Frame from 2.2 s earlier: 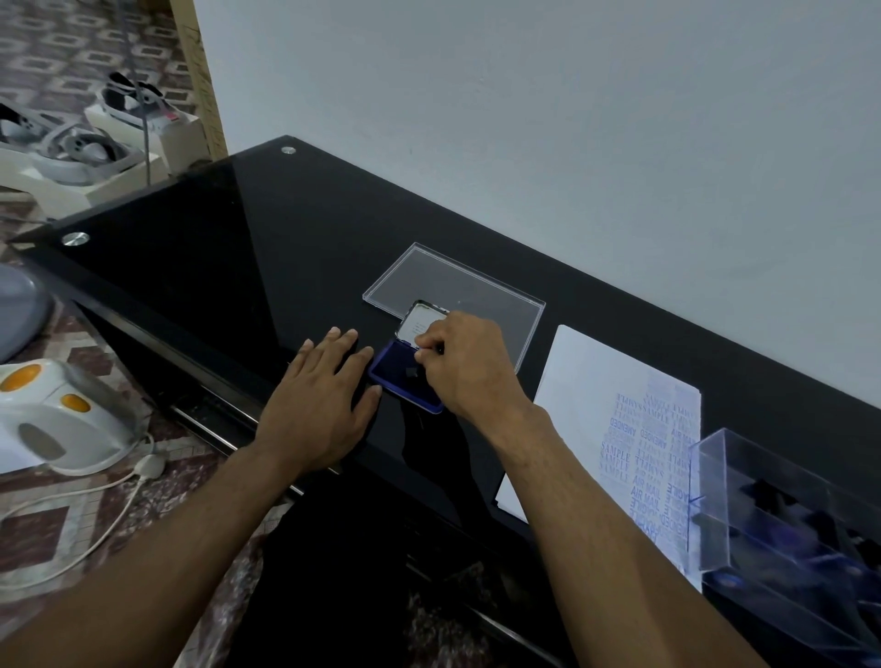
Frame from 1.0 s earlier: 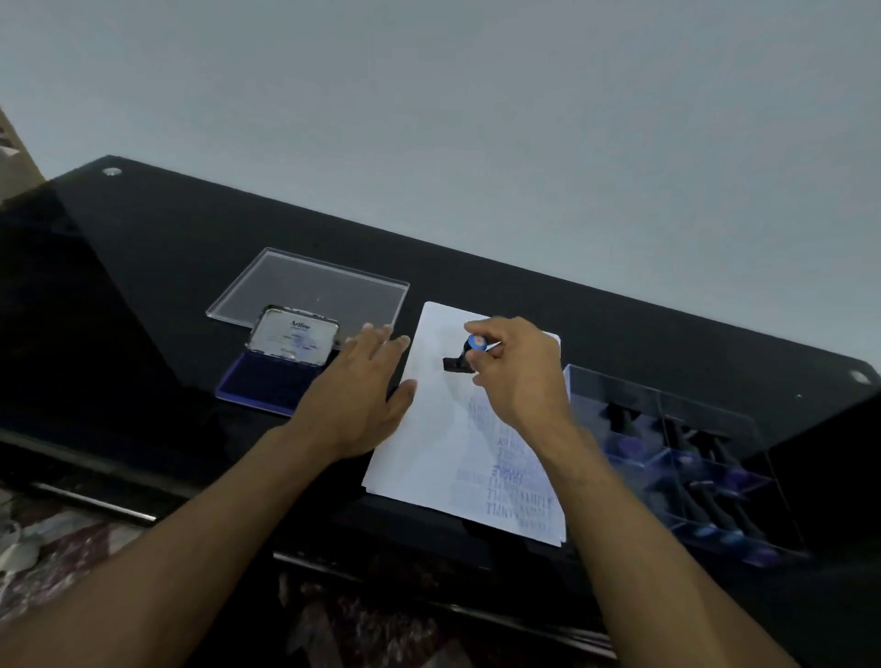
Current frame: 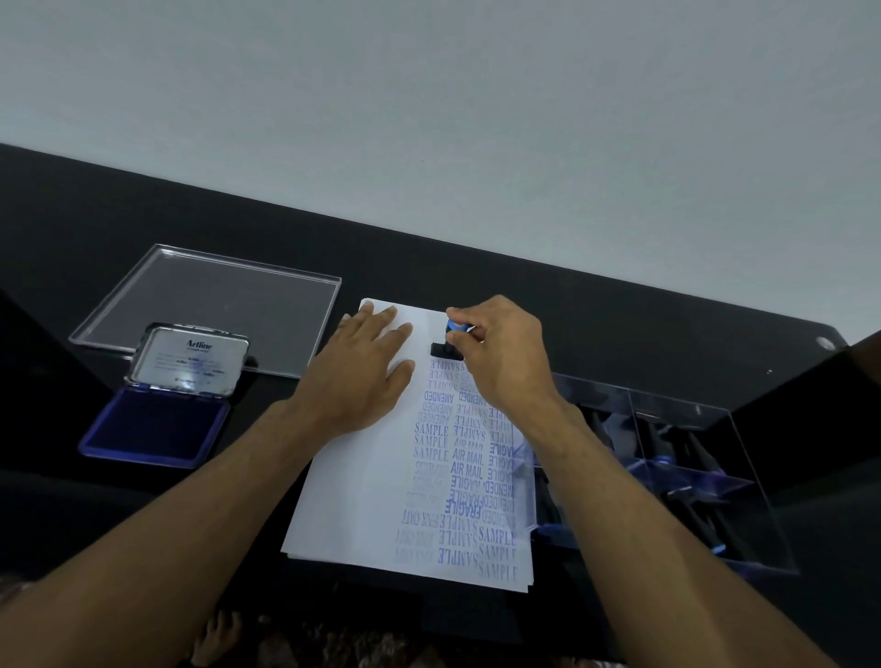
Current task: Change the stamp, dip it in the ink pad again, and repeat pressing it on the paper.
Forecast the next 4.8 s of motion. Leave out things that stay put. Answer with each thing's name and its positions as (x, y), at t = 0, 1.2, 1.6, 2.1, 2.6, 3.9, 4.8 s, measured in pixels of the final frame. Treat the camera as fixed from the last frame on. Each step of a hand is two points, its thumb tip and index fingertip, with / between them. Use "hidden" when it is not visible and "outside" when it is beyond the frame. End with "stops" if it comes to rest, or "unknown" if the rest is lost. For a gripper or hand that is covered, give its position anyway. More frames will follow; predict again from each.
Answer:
black rubber stamp with light blue cap: (450, 343) (448, 347) (447, 348) (446, 349) (445, 349) (493, 336) (375, 351)
left hand: (411, 360)/(405, 323) (410, 359)/(405, 324) (409, 360)/(404, 324) (411, 359)/(404, 325) (410, 360)/(405, 325) (409, 360)/(406, 322) (308, 386)/(301, 333)
right hand: (453, 328)/(455, 307) (449, 325)/(451, 313) (450, 324)/(451, 312) (449, 322)/(450, 312) (449, 322)/(450, 312) (523, 318)/(518, 308) (395, 331)/(387, 317)

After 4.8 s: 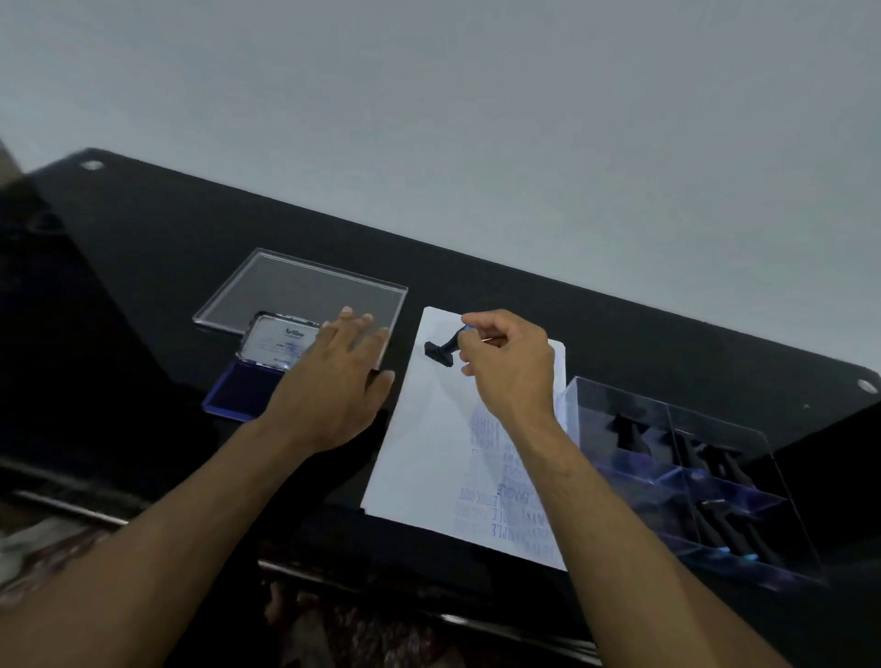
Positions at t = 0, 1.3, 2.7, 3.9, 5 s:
black rubber stamp with light blue cap: (449, 347) (247, 382) (244, 382) (489, 369) (511, 341)
left hand: (388, 373)/(382, 329) (217, 415)/(205, 372) (216, 413)/(205, 371) (434, 393)/(422, 346) (478, 359)/(471, 328)
right hand: (468, 332)/(462, 319) (243, 364)/(239, 345) (244, 359)/(240, 346) (495, 357)/(497, 335) (514, 327)/(518, 309)

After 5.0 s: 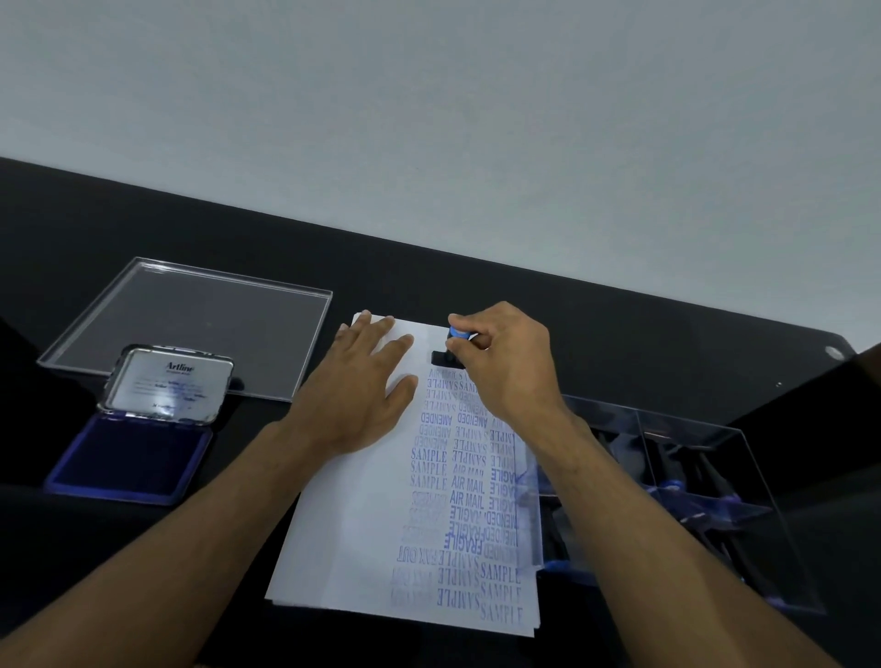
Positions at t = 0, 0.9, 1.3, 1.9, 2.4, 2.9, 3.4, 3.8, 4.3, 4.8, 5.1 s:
black rubber stamp with light blue cap: (452, 351) (448, 353) (446, 356) (445, 357) (445, 357) (482, 334) (490, 345) (489, 347) (490, 345) (390, 362) (244, 406)
left hand: (414, 376)/(408, 334) (415, 374)/(406, 334) (414, 374)/(406, 334) (415, 374)/(406, 334) (415, 375)/(406, 333) (413, 375)/(407, 334) (413, 374)/(406, 335) (413, 375)/(405, 334) (413, 376)/(406, 334) (329, 395)/(317, 333) (146, 464)/(141, 395)
right hand: (454, 334)/(458, 311) (447, 339)/(451, 318) (448, 335)/(448, 322) (448, 330)/(449, 317) (449, 329)/(448, 318) (503, 311)/(498, 301) (526, 327)/(518, 323) (524, 324)/(515, 322) (526, 327)/(518, 319) (425, 340)/(414, 323) (274, 379)/(262, 359)

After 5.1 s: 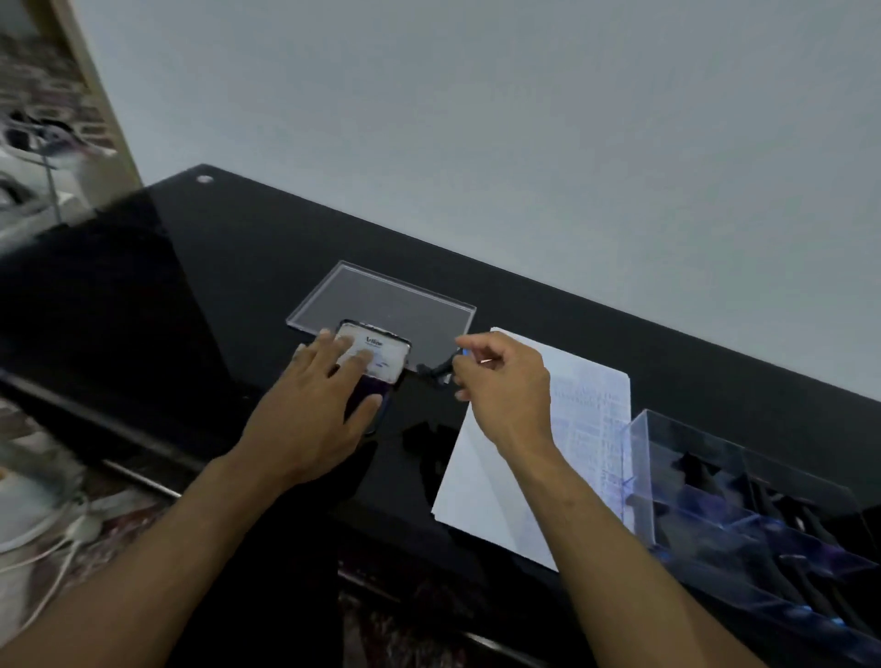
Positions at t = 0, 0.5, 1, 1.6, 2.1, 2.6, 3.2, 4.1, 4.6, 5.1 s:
black rubber stamp with light blue cap: (440, 369) (349, 374) (339, 378) (340, 384) (339, 385) (339, 384) (340, 384) (547, 381) (593, 372) (586, 359)
left hand: (376, 394)/(365, 351) (298, 405)/(286, 364) (297, 406)/(289, 371) (296, 405)/(289, 368) (297, 404)/(290, 367) (297, 406)/(289, 368) (297, 407)/(288, 371) (488, 391)/(479, 346) (545, 386)/(531, 347) (547, 372)/(538, 342)
right hand: (464, 354)/(458, 339) (357, 360)/(355, 343) (343, 356)/(339, 341) (344, 369)/(340, 356) (343, 371)/(340, 357) (344, 369)/(340, 356) (345, 365)/(342, 349) (556, 372)/(557, 352) (602, 367)/(603, 345) (592, 350)/(594, 330)

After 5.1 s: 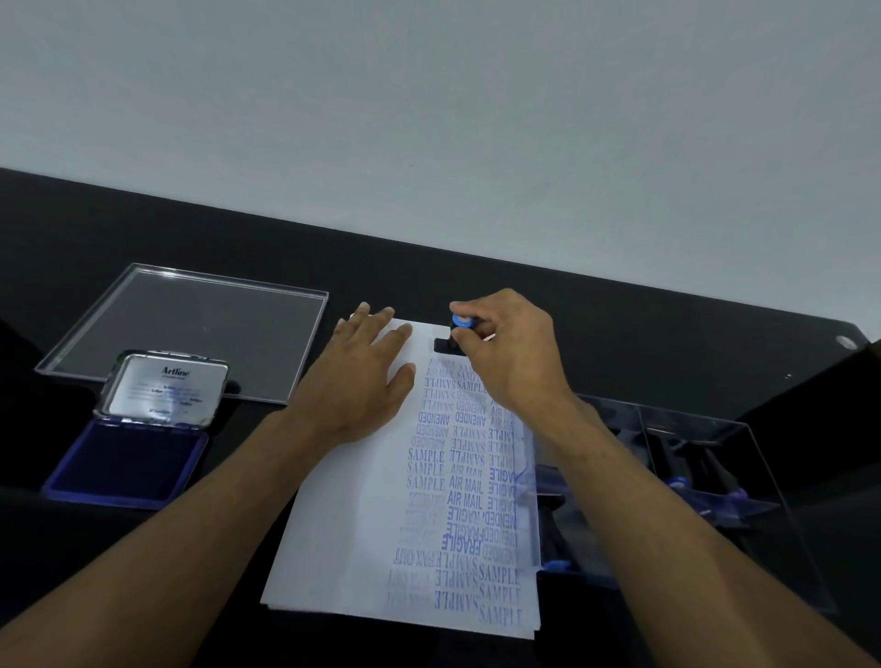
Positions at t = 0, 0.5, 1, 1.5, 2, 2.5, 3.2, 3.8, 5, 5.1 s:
black rubber stamp with light blue cap: (454, 337) (448, 342) (446, 344) (445, 345) (445, 346) (445, 347) (443, 347) (443, 347) (502, 333) (498, 337)
right hand: (457, 327)/(459, 300) (452, 327)/(450, 303) (451, 329)/(451, 306) (448, 330)/(448, 307) (446, 323)/(446, 309) (446, 321)/(445, 310) (447, 327)/(444, 324) (450, 323)/(445, 323) (538, 322)/(530, 305) (538, 323)/(524, 307)

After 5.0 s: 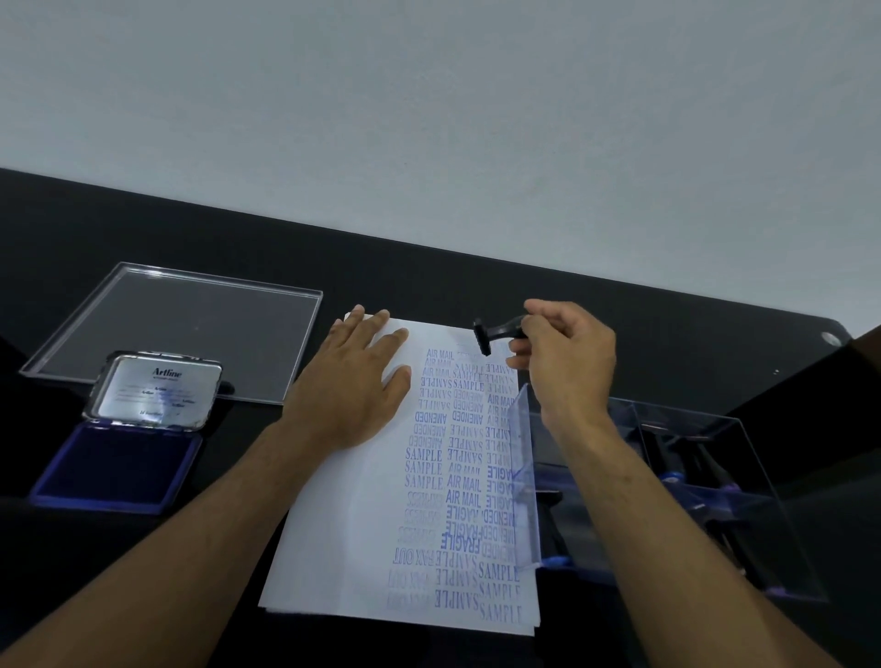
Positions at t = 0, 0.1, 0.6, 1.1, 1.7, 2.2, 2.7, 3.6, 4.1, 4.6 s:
black rubber stamp with light blue cap: (498, 332) (495, 336) (493, 340) (555, 357) (578, 451) (570, 449) (580, 467) (580, 468) (580, 468) hidden
black rubber stamp with blue and orange cap: (549, 537) (549, 537) (549, 537) (549, 537) (549, 537) (549, 537) (549, 537) (565, 544) (585, 499) (543, 471)
left hand: (408, 364)/(401, 325) (407, 364)/(401, 324) (405, 366)/(400, 326) (440, 375)/(430, 334) (512, 487)/(502, 427) (507, 494)/(495, 439) (510, 493)/(495, 438) (505, 487)/(496, 437) (504, 489)/(495, 437) (460, 487)/(449, 421)
right hand: (534, 320)/(527, 303) (534, 321)/(521, 305) (527, 321)/(513, 311) (596, 347)/(582, 332) (601, 448)/(583, 427) (588, 447)/(571, 454) (591, 467)/(584, 456) (558, 537)/(560, 550) (580, 508)/(573, 493) (553, 489)/(542, 463)

